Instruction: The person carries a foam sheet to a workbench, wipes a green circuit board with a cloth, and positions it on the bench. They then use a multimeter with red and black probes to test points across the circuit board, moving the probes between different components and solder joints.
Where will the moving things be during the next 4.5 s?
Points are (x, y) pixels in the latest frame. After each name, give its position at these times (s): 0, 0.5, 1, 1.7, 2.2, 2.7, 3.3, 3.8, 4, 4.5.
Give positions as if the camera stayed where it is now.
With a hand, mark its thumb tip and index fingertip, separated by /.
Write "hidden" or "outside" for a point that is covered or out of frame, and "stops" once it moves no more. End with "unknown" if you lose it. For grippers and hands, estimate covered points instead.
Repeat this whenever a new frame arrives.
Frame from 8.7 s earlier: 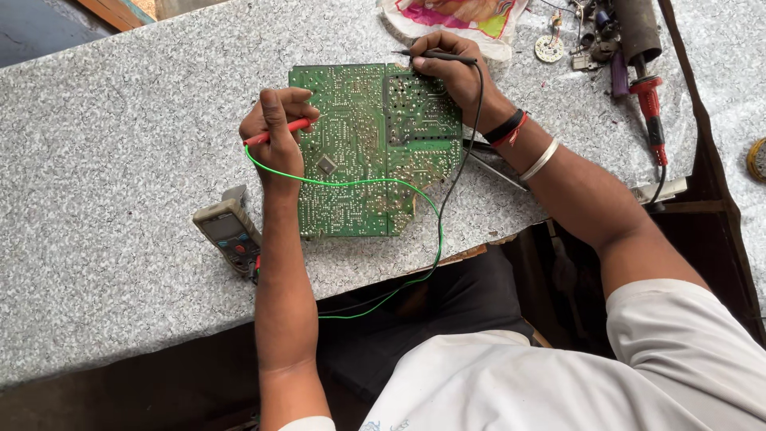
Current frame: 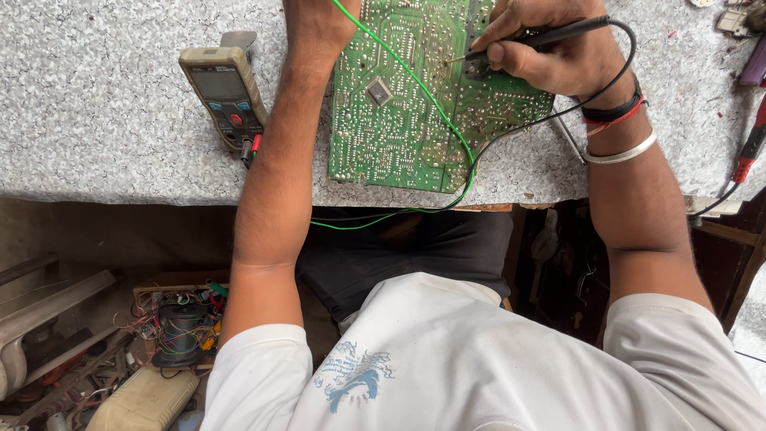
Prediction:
black multimeter probe: (536, 38) (542, 14) (530, 28) (527, 20) (511, 27) outside outside outside outside outside
right hand: (490, 51)/(488, 48) (501, 14)/(494, 11) (497, 33)/(489, 20) (497, 34)/(485, 16) (482, 41)/(472, 26) outside (474, 4)/(458, 5) (469, 7)/(453, 5) (468, 7)/(452, 5) (463, 16)/(449, 10)

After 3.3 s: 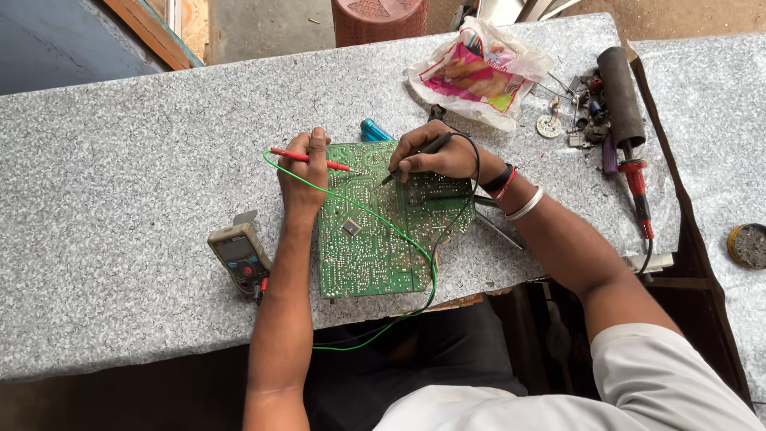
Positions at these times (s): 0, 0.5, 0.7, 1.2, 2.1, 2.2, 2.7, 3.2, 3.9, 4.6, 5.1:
black multimeter probe: (418, 157) (416, 159) (415, 158) (414, 163) (411, 166) stops
right hand: (404, 168)/(395, 170) (401, 170)/(392, 171) (400, 170)/(391, 171) (398, 176)/(390, 174) (395, 182)/(386, 177) stops

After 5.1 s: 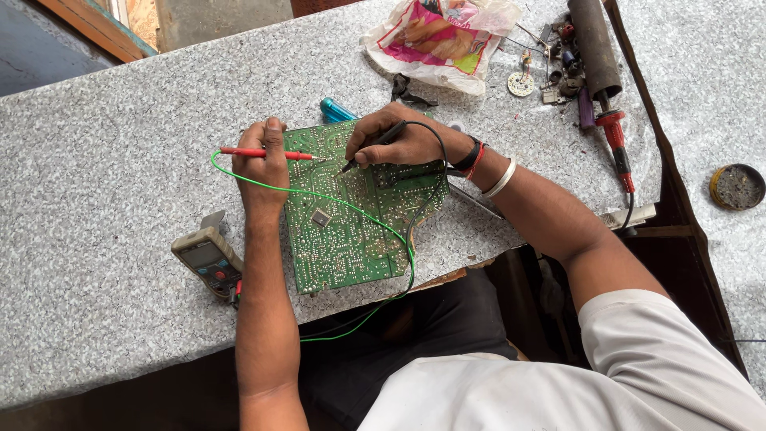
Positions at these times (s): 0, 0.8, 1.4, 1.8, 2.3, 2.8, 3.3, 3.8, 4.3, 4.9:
red multimeter probe with green lead: (269, 153) (262, 159) (254, 176) (285, 171) (292, 172) (296, 171) (303, 160) (306, 154) (311, 172) (307, 164)
black multimeter probe: (375, 145) (372, 149) (383, 98) (375, 129) (378, 135) (378, 135) (382, 128) stops
left hand: (272, 119)/(281, 131) (267, 124)/(276, 132) (237, 155)/(284, 139) (308, 156)/(303, 140) (331, 177)/(321, 148) (334, 167)/(332, 151) (341, 160)/(339, 142) (343, 156)/(341, 138) (346, 162)/(337, 160) (343, 157)/(338, 144)
right hand: (359, 163)/(350, 157) (356, 166)/(347, 161) (368, 100)/(346, 76) (353, 156)/(339, 135) (350, 156)/(338, 142) (363, 152)/(343, 142) (366, 148)/(342, 131) (368, 144)/(344, 129) (369, 145)/(345, 133) (359, 149)/(345, 134)

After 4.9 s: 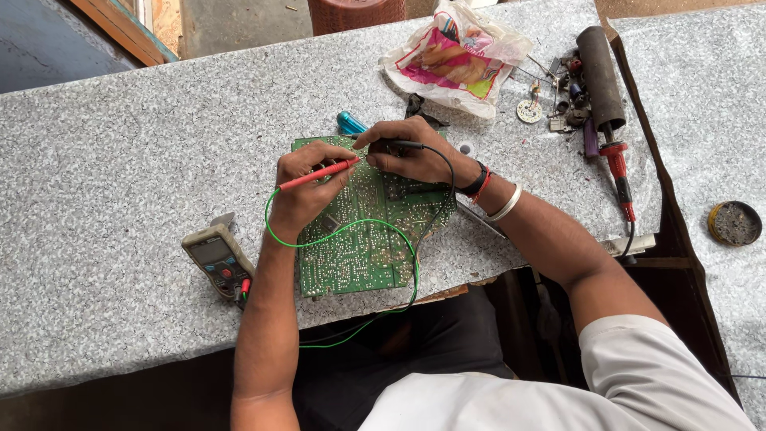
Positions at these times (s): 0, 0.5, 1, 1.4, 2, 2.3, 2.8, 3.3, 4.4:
red multimeter probe with green lead: (320, 174) (315, 163) (312, 170) (347, 132) (335, 117) (357, 116) (354, 127) (307, 132) (355, 138)
black multimeter probe: (397, 144) (395, 144) (395, 146) (391, 144) (396, 142) (394, 125) (396, 132) (394, 129) (396, 139)
left hand: (355, 169)/(351, 157) (350, 167)/(344, 157) (343, 171)/(333, 167) (323, 139)/(316, 131) (310, 138)/(300, 130) (344, 158)/(337, 145) (347, 166)/(336, 155) (255, 134)/(268, 132) (317, 146)/(311, 136)
right hand: (371, 162)/(359, 147) (369, 166)/(358, 147) (370, 166)/(358, 150) (369, 165)/(360, 149) (370, 160)/(361, 142) (374, 141)/(365, 116) (372, 145)/(363, 123) (371, 148)/(361, 120) (373, 150)/(363, 139)

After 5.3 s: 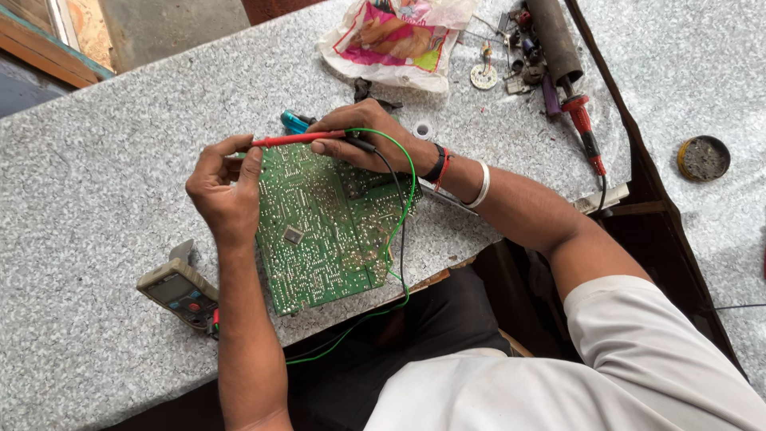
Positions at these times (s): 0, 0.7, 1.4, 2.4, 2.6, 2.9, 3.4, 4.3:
red multimeter probe with green lead: (299, 139) (299, 138) (298, 135) (307, 128) (309, 128) (308, 128) (310, 144) (268, 156)
black multimeter probe: (340, 135) (339, 133) (341, 131) (343, 121) (345, 122) (346, 123) (343, 141) (335, 161)
left hand: (260, 150)/(248, 140) (260, 149)/(248, 139) (255, 149)/(249, 139) (269, 145)/(260, 139) (272, 148)/(264, 142) (288, 154)/(262, 133) (291, 157)/(276, 137) (279, 147)/(266, 133)
right hand: (314, 156)/(304, 137) (314, 154)/(305, 137) (316, 143)/(307, 135) (319, 132)/(313, 131) (320, 132)/(314, 131) (319, 135)/(312, 129) (317, 155)/(309, 141) (323, 188)/(302, 163)

